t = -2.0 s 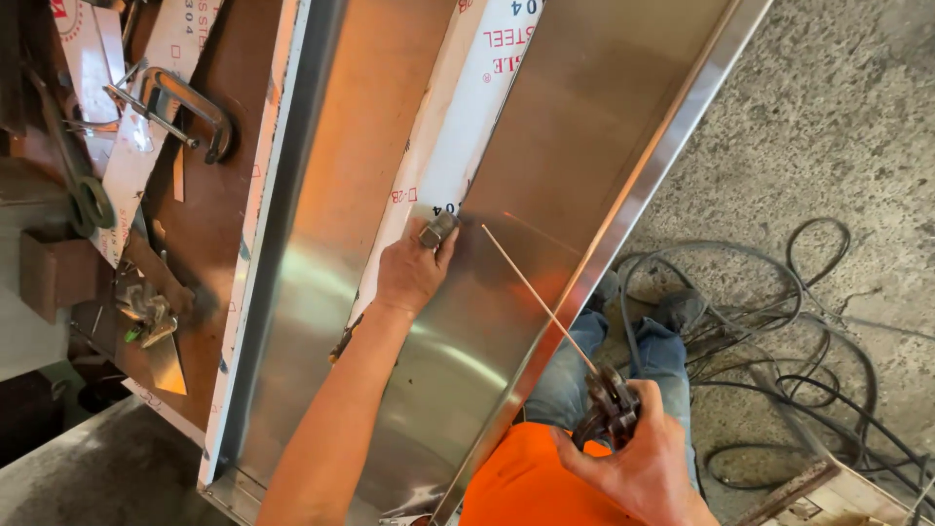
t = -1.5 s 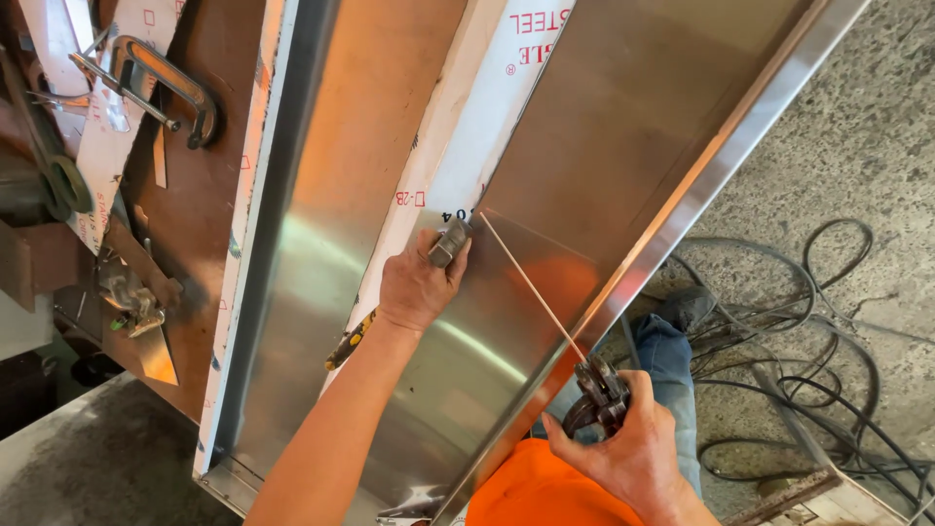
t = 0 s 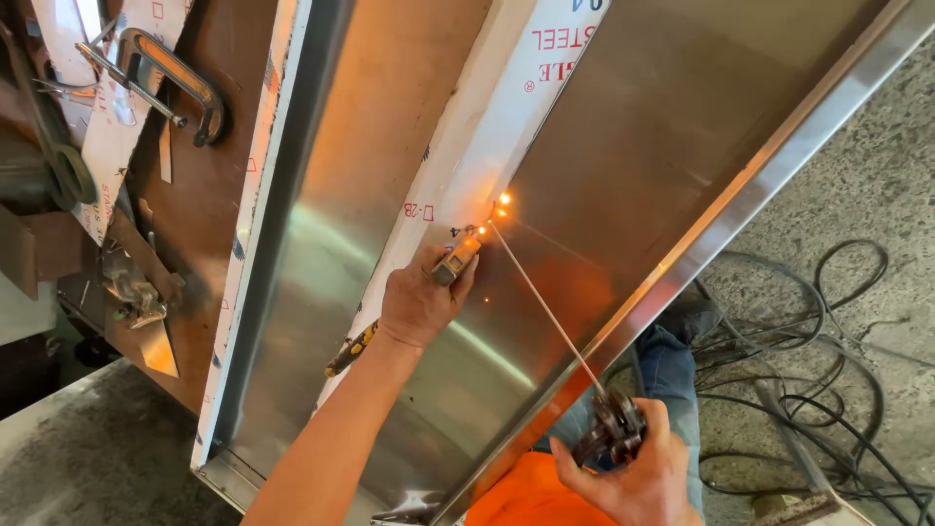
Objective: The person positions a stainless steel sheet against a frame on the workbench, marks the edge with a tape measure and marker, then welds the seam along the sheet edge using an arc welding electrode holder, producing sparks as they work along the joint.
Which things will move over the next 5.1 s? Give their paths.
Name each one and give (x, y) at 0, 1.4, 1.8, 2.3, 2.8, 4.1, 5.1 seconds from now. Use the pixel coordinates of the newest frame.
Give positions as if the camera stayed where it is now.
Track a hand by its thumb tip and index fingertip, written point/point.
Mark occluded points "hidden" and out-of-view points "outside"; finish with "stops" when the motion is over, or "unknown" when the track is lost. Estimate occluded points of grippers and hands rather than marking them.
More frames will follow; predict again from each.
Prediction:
hammer with yellow-black handle: (446, 270) (434, 247) outside (544, 2) outside outside outside
black electrode holder with welding rod: (614, 431) outside outside outside outside outside outside
left hand: (473, 261)/(466, 247) (504, 172)/(478, 178) outside outside outside outside outside
right hand: (559, 442)/(620, 410) outside outside outside outside outside outside

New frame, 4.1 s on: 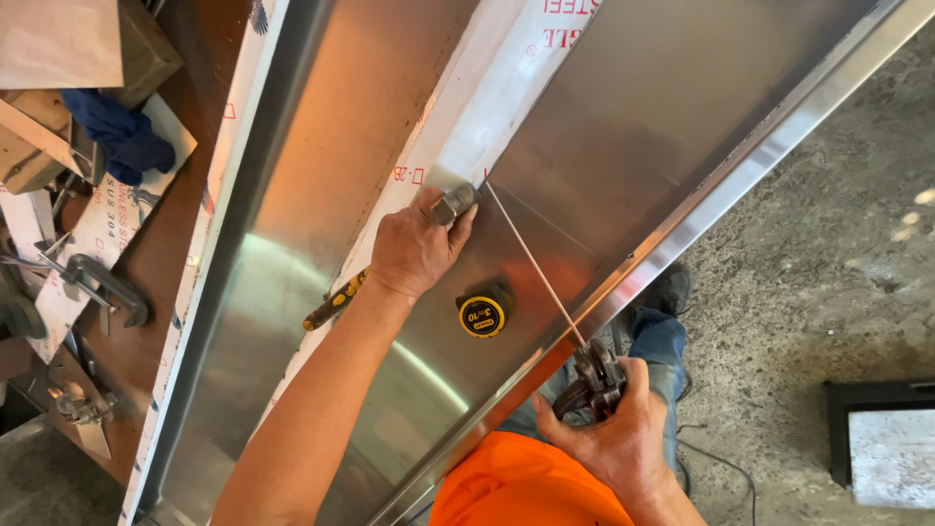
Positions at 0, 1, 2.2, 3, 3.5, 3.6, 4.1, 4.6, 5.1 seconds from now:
hammer with yellow-black handle: (438, 216) (430, 217) (428, 216) (427, 219) (425, 217) (427, 218) (421, 220) (419, 225) (429, 209)
black electrode holder with welding rod: (596, 383) (587, 383) (581, 383) (581, 393) (576, 387) (577, 391) (578, 397) (576, 397) (757, 297)
left hand: (470, 208)/(453, 200) (463, 211)/(445, 207) (461, 212)/(436, 207) (461, 213)/(438, 209) (460, 212)/(440, 206) (459, 212)/(439, 205) (455, 215)/(442, 207) (452, 220)/(447, 210) (502, 158)/(481, 157)
right hand: (539, 398)/(602, 375) (530, 398)/(594, 371) (525, 399)/(589, 372) (522, 403)/(586, 380) (522, 402)/(587, 377) (521, 402)/(585, 377) (522, 407)/(585, 386) (520, 407)/(584, 390) (678, 312)/(748, 296)

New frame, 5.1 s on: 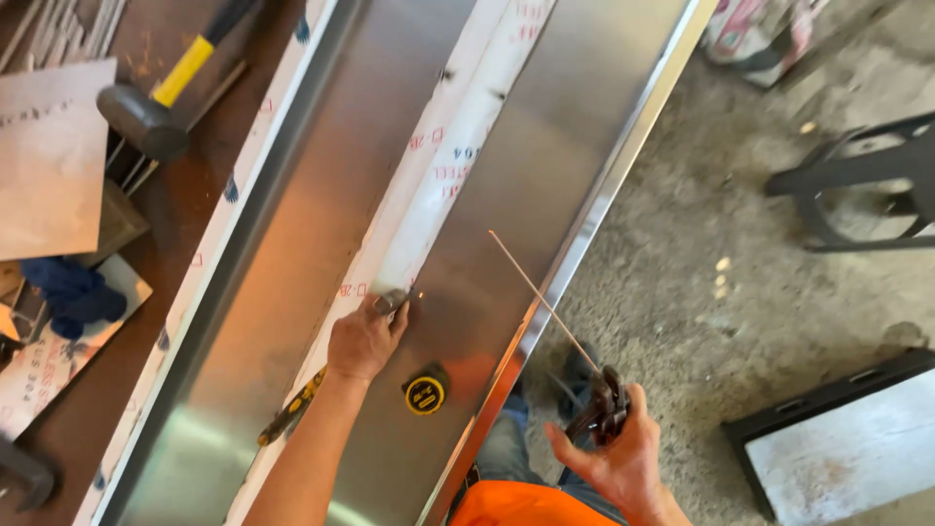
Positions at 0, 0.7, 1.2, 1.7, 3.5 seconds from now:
hammer with yellow-black handle: (343, 354) (395, 509) outside outside (436, 266)
black electrode holder with welding rod: (603, 409) (716, 253) (652, 240) (602, 285) outside
left hand: (406, 305)/(388, 304) (431, 400)/(408, 416) outside (662, 505)/(663, 524) (434, 249)/(432, 268)
right hand: (551, 428)/(599, 409) (686, 296)/(698, 246) (652, 286)/(639, 240) (623, 329)/(580, 288) outside

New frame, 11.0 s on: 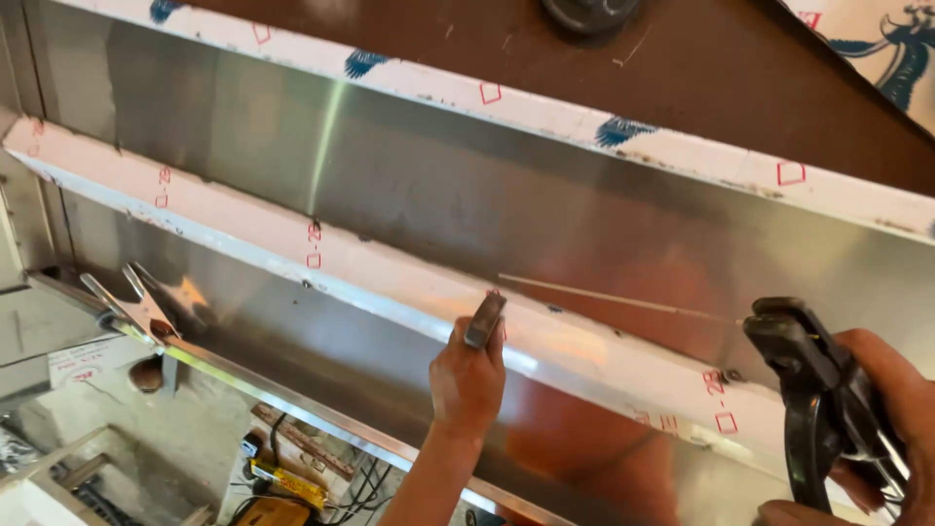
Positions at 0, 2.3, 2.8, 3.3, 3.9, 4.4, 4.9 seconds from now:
hammer with yellow-black handle: (481, 327) (493, 353) (496, 352) (493, 355) (490, 353) (479, 308) (427, 290)
black electrode holder with welding rod: (821, 394) (783, 318) (792, 325) (802, 334) (802, 341) (902, 374) (905, 504)
left hand: (501, 321)/(486, 316) (501, 330)/(491, 330) (501, 333)/(510, 300) (499, 334)/(491, 322) (498, 334)/(483, 335) (499, 301)/(474, 313) (444, 292)/(422, 296)
right hand: (760, 498)/(794, 368) (810, 347)/(780, 296) unknown

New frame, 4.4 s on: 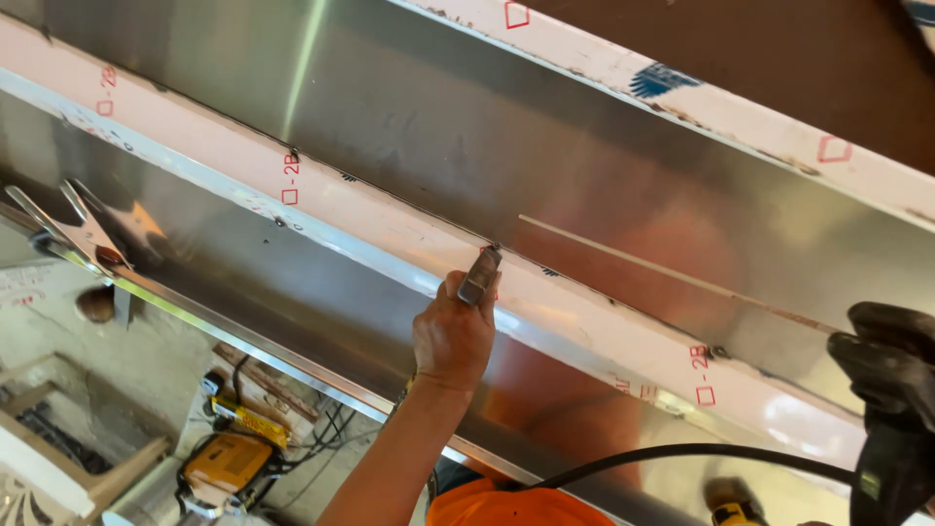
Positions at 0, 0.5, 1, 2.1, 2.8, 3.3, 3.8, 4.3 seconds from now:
hammer with yellow-black handle: (473, 286) (422, 261) (351, 439) outside (269, 520) (305, 451) (265, 434) (259, 460)
black electrode holder with welding rod: (894, 402) outside outside outside outside (233, 513) (246, 467) (255, 437)
left hand: (495, 281)/(467, 291) (439, 265)/(417, 267) (371, 445)/(363, 427) outside outside/(252, 518) (303, 458)/(299, 457) (260, 442)/(253, 440) (273, 473)/(255, 477)
right hand: (855, 352)/(867, 338) outside/(917, 428) outside outside outside/(248, 514) outside/(238, 499) (243, 482)/(249, 459) (255, 450)/(256, 429)

